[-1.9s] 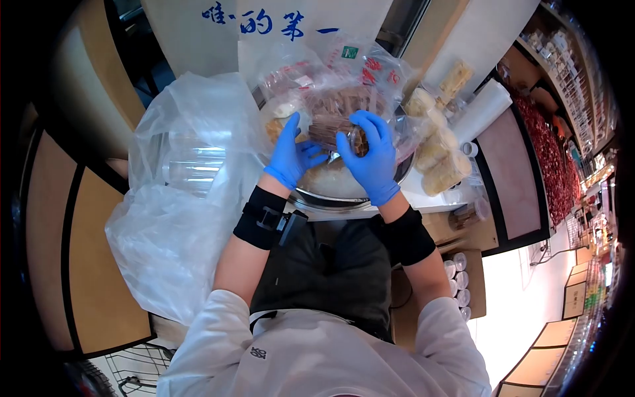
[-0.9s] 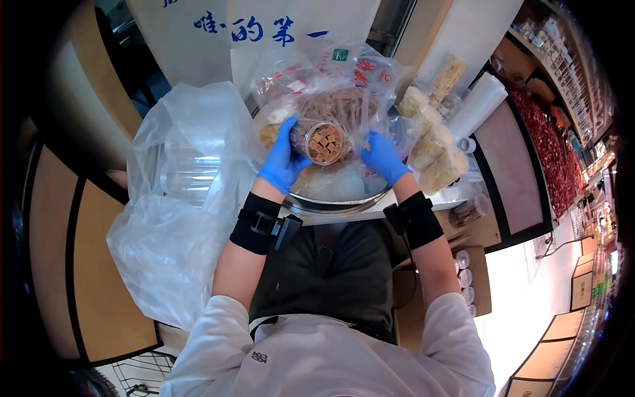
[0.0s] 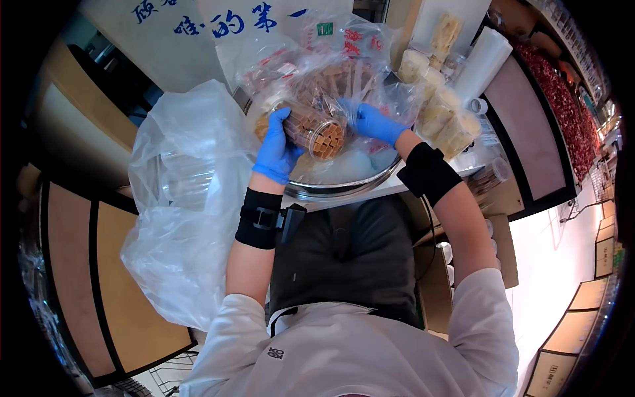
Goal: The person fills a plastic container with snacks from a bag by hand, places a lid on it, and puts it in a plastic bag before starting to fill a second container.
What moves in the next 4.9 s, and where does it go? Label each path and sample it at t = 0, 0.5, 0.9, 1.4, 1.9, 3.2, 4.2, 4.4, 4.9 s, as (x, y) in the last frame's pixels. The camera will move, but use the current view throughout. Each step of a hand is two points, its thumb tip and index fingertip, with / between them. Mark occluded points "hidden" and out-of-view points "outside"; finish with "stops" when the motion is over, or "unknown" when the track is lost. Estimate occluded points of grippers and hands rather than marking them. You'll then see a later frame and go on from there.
brown snack stick: hidden hidden hidden hidden (346, 103) (331, 123) (328, 133) stops
right hand: (346, 117)/(338, 102) (342, 119)/(340, 102) (343, 120)/(335, 103) (356, 115)/(353, 109) (351, 108)/(348, 96) (329, 117)/(337, 137) (332, 137)/(334, 128) (328, 141)/(331, 127) (328, 136)/(332, 129)

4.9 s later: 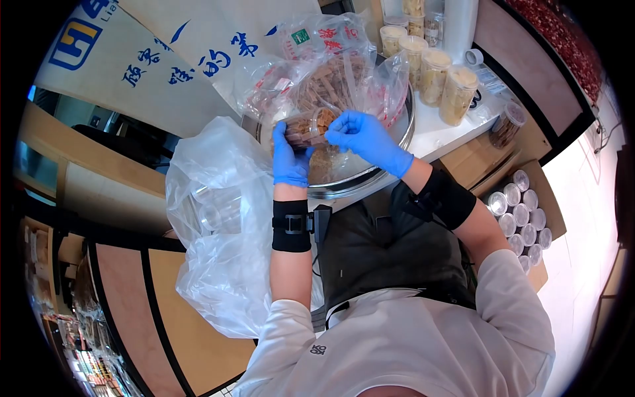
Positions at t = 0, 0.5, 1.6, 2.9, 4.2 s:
clear plastic jar: (309, 130) (310, 128) (316, 127) (317, 126) (322, 129)
left hand: (281, 120)/(293, 116) (289, 118)/(307, 117) (290, 119)/(303, 117) (275, 118)/(305, 102) (279, 119)/(297, 100)
right hand: (328, 135)/(331, 128) (311, 127)/(311, 99) (313, 131)/(316, 91) (304, 141)/(319, 95) (310, 141)/(327, 98)

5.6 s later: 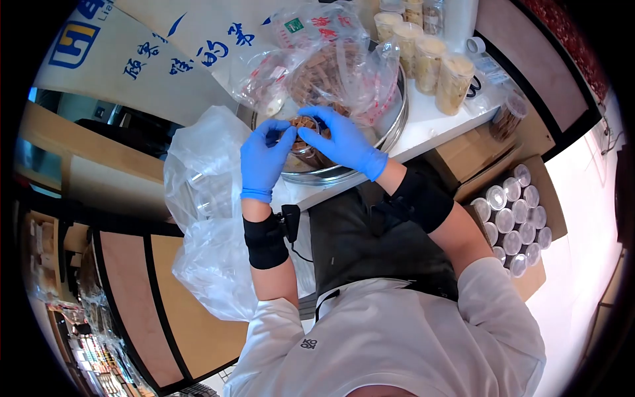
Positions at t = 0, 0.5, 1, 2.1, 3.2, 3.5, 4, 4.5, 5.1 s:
clear plastic jar: (309, 142) (305, 138) (306, 135) (311, 136) (321, 138) stops
brown snack stick: hidden hidden hidden hidden (342, 66) (316, 90) (309, 105) (299, 113) hidden
left hand: (291, 128)/(286, 124) (290, 125)/(282, 126) (294, 110)/(287, 133) (316, 117)/(298, 120) (339, 133)/(315, 119) (340, 134)/(313, 120) (335, 132)/(301, 114) (337, 136)/(311, 117) (334, 135)/(301, 110)
right hand: (303, 132)/(305, 111) (303, 135)/(304, 112) (304, 135)/(306, 110) (362, 70)/(360, 69) (342, 63)/(346, 48) (317, 87)/(317, 74) (310, 102)/(306, 91) (306, 108)/(297, 96) (327, 118)/(317, 106)

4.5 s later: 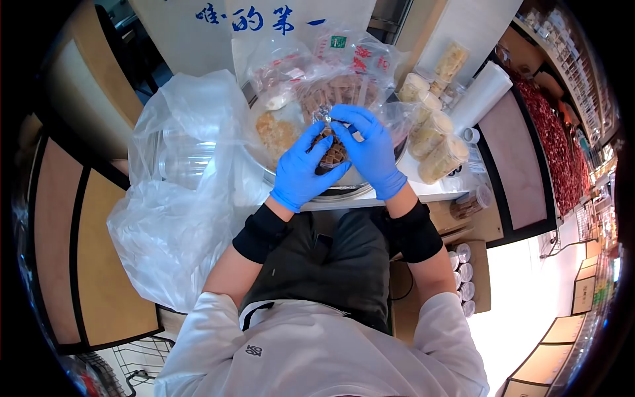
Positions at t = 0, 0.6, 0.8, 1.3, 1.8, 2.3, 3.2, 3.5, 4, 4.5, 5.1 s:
clear plastic jar: (330, 156) (330, 154) (327, 148) (324, 149) (323, 152) (320, 156) (314, 148) (316, 148) (318, 146) (321, 145) (514, 139)
clear round lid: hidden hidden hidden hidden hidden (320, 140) (323, 137) (324, 136) (325, 135) (326, 134) (540, 138)
left hand: (345, 162)/(331, 135) (344, 160)/(328, 123) (337, 155)/(320, 119) (336, 162)/(321, 124) (336, 166)/(319, 131) (335, 172)/(331, 139) (329, 164)/(329, 136) (324, 170)/(325, 142) (337, 170)/(338, 132) (336, 168)/(343, 130) (311, 136)/(292, 141)
right hand: (337, 125)/(336, 110) (345, 142)/(340, 127) (343, 137)/(333, 123) (349, 168)/(343, 159) (361, 116)/(363, 105) (310, 147)/(306, 121) (313, 139)/(316, 104) (310, 133)/(337, 92) (308, 134)/(339, 87) (315, 141)/(345, 99) (529, 125)/(542, 128)

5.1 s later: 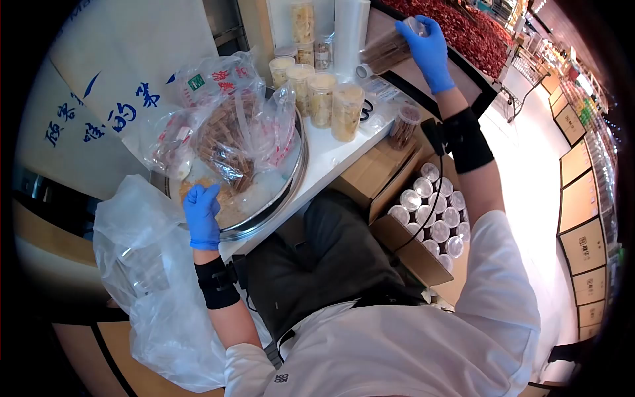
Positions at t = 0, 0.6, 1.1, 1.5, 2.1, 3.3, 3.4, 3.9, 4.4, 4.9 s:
clear plastic jar: (391, 49) (388, 81) stops
clear round lid: (416, 29) (392, 65) stops
clear plastic jar: hidden hidden hidden hidden hidden (118, 244) (105, 233) (183, 199) (228, 107) (195, 194)
left hand: (213, 184)/(203, 199) (189, 176)/(218, 192) (202, 181)/(187, 161) (215, 296)/(211, 320) outside (94, 234)/(89, 233) (68, 244)/(71, 238) (112, 197)/(126, 182) (186, 178)/(178, 177) (171, 181)/(171, 167)
right hand: (397, 25)/(414, 18) (379, 59)/(393, 53) (280, 110)/(275, 104) (248, 145)/(246, 138) (240, 149)/(230, 146) (240, 142)/(241, 137) (240, 124)/(242, 119) (218, 207)/(189, 172) (247, 136)/(259, 87) (215, 173)/(202, 170)

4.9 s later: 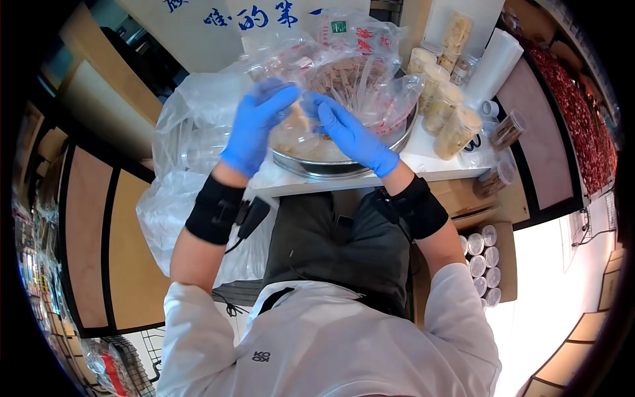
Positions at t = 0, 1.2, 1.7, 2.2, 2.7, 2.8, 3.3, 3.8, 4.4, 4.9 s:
clear plastic jar: (295, 111) (323, 40) (324, 41) (325, 39) (337, 55) (334, 58) (334, 58) (343, 65) (340, 72) (342, 66)
bunch of brown snack sticks: hidden hidden hidden hidden hidden (363, 90) (406, 67) (392, 67) (341, 75) (339, 76)
left hand: (282, 86)/(286, 77) (341, 47)/(332, 45) (302, 48)/(313, 48) (293, 36)/(310, 38) (306, 43)/(324, 52) (306, 43)/(323, 50) (302, 45)/(311, 47) (313, 49)/(320, 50) (315, 53)/(327, 53) (309, 49)/(323, 48)
right hand: (324, 104)/(312, 97) (344, 107)/(344, 87) (341, 110)/(334, 87) (343, 103)/(349, 98) (352, 101)/(350, 95) (359, 95)/(359, 88) (404, 63)/(411, 61) (396, 61)/(399, 58) (361, 77)/(358, 69) (379, 63)/(381, 55)

